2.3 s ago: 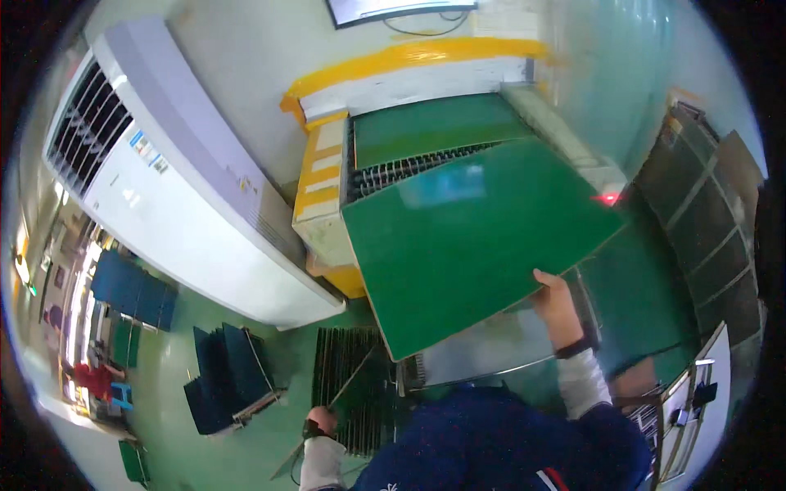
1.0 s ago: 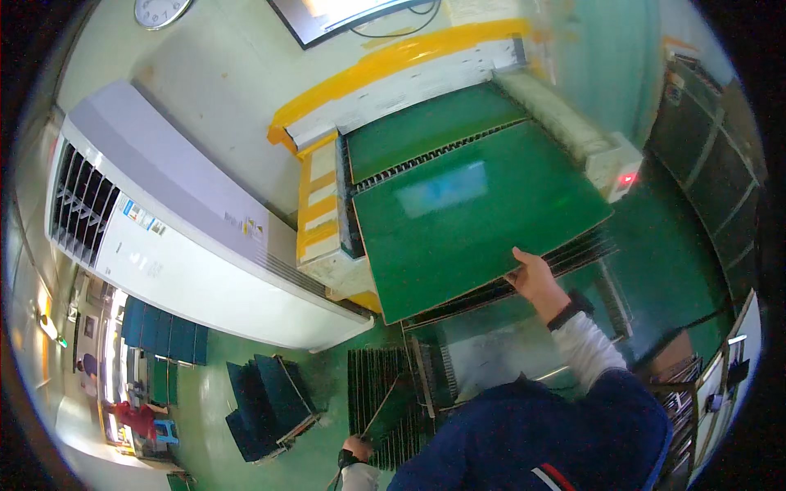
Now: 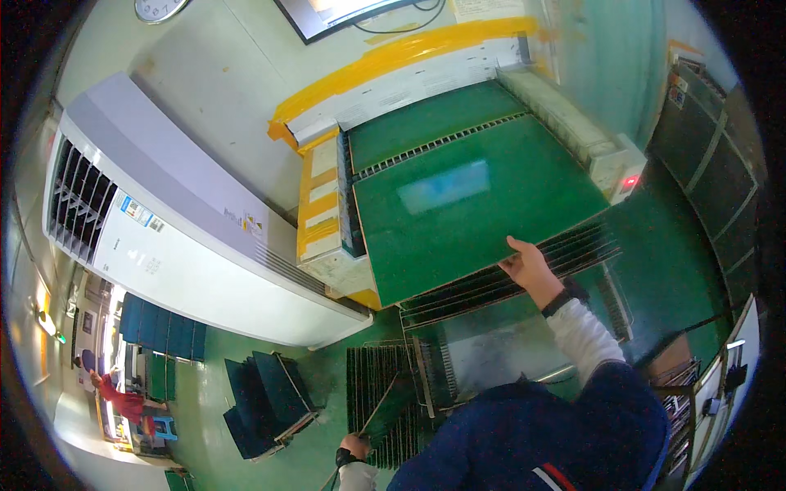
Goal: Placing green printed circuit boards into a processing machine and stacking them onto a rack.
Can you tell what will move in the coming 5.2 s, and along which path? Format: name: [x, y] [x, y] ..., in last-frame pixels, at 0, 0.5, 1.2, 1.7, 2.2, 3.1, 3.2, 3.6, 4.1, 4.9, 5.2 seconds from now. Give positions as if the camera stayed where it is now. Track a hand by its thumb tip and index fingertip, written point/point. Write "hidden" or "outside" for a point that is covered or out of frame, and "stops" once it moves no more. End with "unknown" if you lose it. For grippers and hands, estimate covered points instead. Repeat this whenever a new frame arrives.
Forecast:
green circuit board: [476, 205] [473, 200] [458, 191] [452, 175] stops
green circuit board: [516, 304] [516, 304] [516, 304] [516, 304] [516, 304] [516, 304] [516, 304] [507, 312] [498, 309] [508, 307] [511, 309]
bunch of green circuit boards: [383, 415] [381, 413] [380, 421] [384, 413] [380, 419] [380, 418] [378, 420] [376, 425] [369, 431] [367, 417] [369, 417]
right hand: [511, 236]/[512, 242] [507, 231]/[507, 235] [504, 224]/[502, 228] [504, 282]/[504, 274] [520, 332]/[511, 313] [518, 324]/[510, 307] [518, 319]/[512, 303] [525, 310]/[527, 301] [523, 308]/[529, 307] [511, 309]/[512, 307] [520, 309]/[521, 309]

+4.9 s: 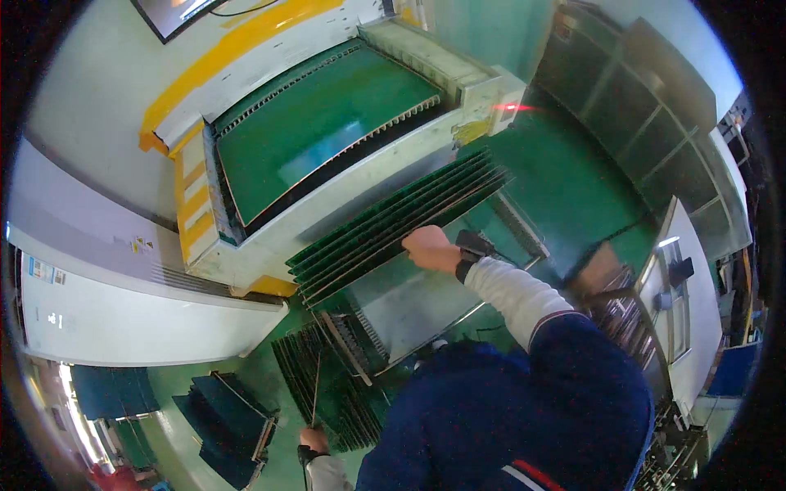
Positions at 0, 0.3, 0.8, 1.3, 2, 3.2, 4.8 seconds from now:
green circuit board: [411, 252] [415, 253] [418, 251] [414, 247] [413, 138] [374, 193] [362, 173]
right hand: [415, 252]/[416, 251] [425, 251]/[426, 250] [419, 255]/[419, 254] [414, 243]/[414, 239] [524, 170]/[517, 148] [428, 229]/[427, 231] [409, 201]/[407, 199]

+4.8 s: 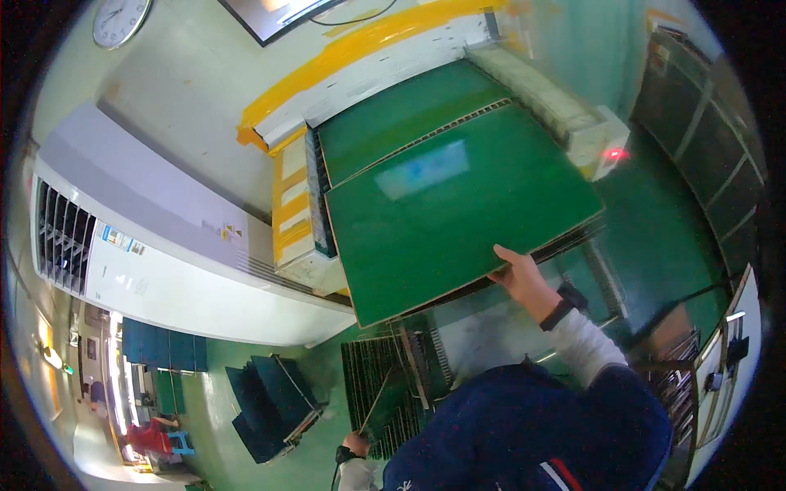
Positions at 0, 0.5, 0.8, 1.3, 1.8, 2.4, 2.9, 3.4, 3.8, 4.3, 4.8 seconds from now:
green circuit board: [457, 211] [458, 205] [453, 203] [456, 198] [453, 193] [450, 187] [449, 182] [404, 178] stops
bunch of green circuit boards: [376, 409] [376, 407] [374, 409] [376, 405] [376, 406] [377, 405] [376, 407] [379, 418] [373, 426] [357, 448] [351, 452]
left hand: [365, 437]/[364, 434] [365, 434]/[362, 433] [363, 436]/[361, 435] [366, 435]/[364, 433] [364, 434]/[363, 433] [365, 434]/[363, 433] [367, 439]/[364, 438] [374, 440]/[373, 441] [371, 435]/[370, 430] [369, 442]/[366, 439] [338, 490]/outside
right hand: [499, 247]/[497, 244] [498, 238]/[496, 238] [494, 235]/[494, 233] [495, 228]/[496, 228] [492, 222]/[493, 225] [490, 216]/[488, 216] [490, 211]/[490, 216] [469, 238]/[464, 248] [380, 385]/[379, 373] [386, 405]/[386, 402] [385, 398]/[382, 396]

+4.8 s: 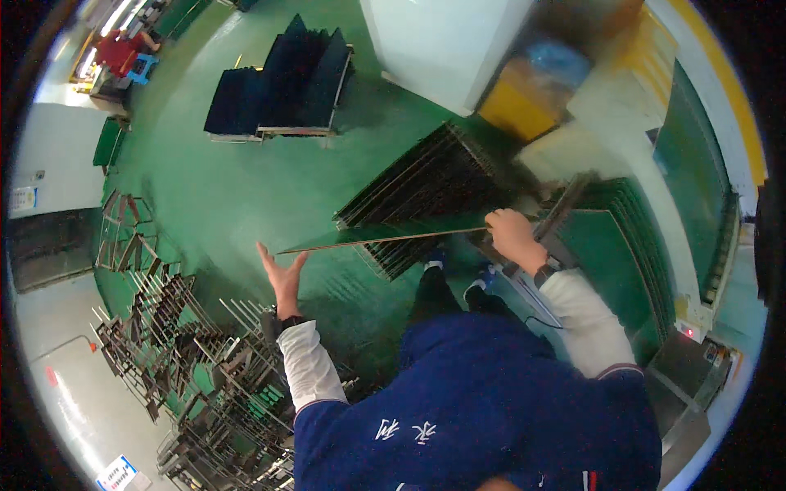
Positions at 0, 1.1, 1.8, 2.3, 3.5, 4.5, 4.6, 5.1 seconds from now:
green circuit board: hidden hidden hidden hidden [401, 238] [397, 238] [396, 217] [655, 123]
bunch of green circuit boards: [387, 234] [413, 222] [409, 220] [392, 216] [397, 246] [388, 250] [397, 251] [425, 243]
left hand: [303, 255]/[261, 241] [304, 251]/[289, 237] [303, 245]/[298, 235] [286, 235]/[282, 233] [297, 257]/[298, 248] [304, 264]/[300, 257] stops
right hand: [493, 230]/[492, 224] [522, 221]/[523, 212] [516, 219]/[516, 217] [513, 207]/[516, 203] [482, 243]/[485, 232] [459, 227]/[462, 227] [472, 208]/[474, 208] [718, 229]/[718, 218]

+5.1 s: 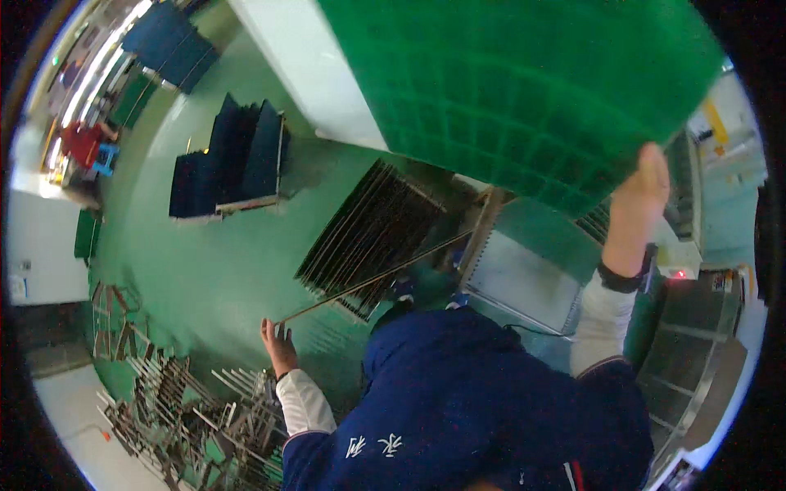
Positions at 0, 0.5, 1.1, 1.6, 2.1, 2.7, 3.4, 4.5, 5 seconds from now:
green circuit board: [522, 86] [623, 171] [626, 187] [622, 184] [621, 180] [620, 171] [620, 164] [626, 153] [629, 150]
right hand: [635, 151]/[632, 141] [650, 252]/[648, 239] [629, 244]/[624, 242] [621, 230]/[619, 229] [621, 224]/[619, 224] [621, 215]/[620, 216] [621, 206]/[619, 207] [614, 194]/[612, 194] [616, 184]/[614, 190]

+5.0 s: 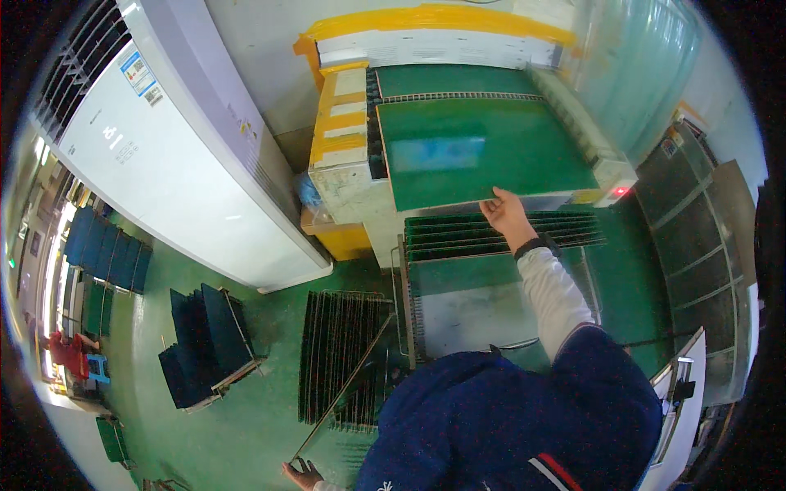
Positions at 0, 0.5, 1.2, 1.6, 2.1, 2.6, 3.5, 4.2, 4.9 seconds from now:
green circuit board: [481, 150] [442, 141] stops
bunch of green circuit boards: [349, 383] [355, 385] [327, 420] [324, 422] [319, 424] [309, 422] stops
left hand: [285, 468]/[285, 461] [289, 470]/[288, 465] [291, 465]/[287, 463] [293, 463]/[288, 463] [294, 462]/[290, 464] [304, 441]/[289, 445] [339, 394]/[336, 402] stops
right hand: [495, 186]/[497, 192] [473, 196]/[462, 209] [348, 387]/[354, 372] [345, 383]/[356, 372] [343, 379]/[349, 369] stops

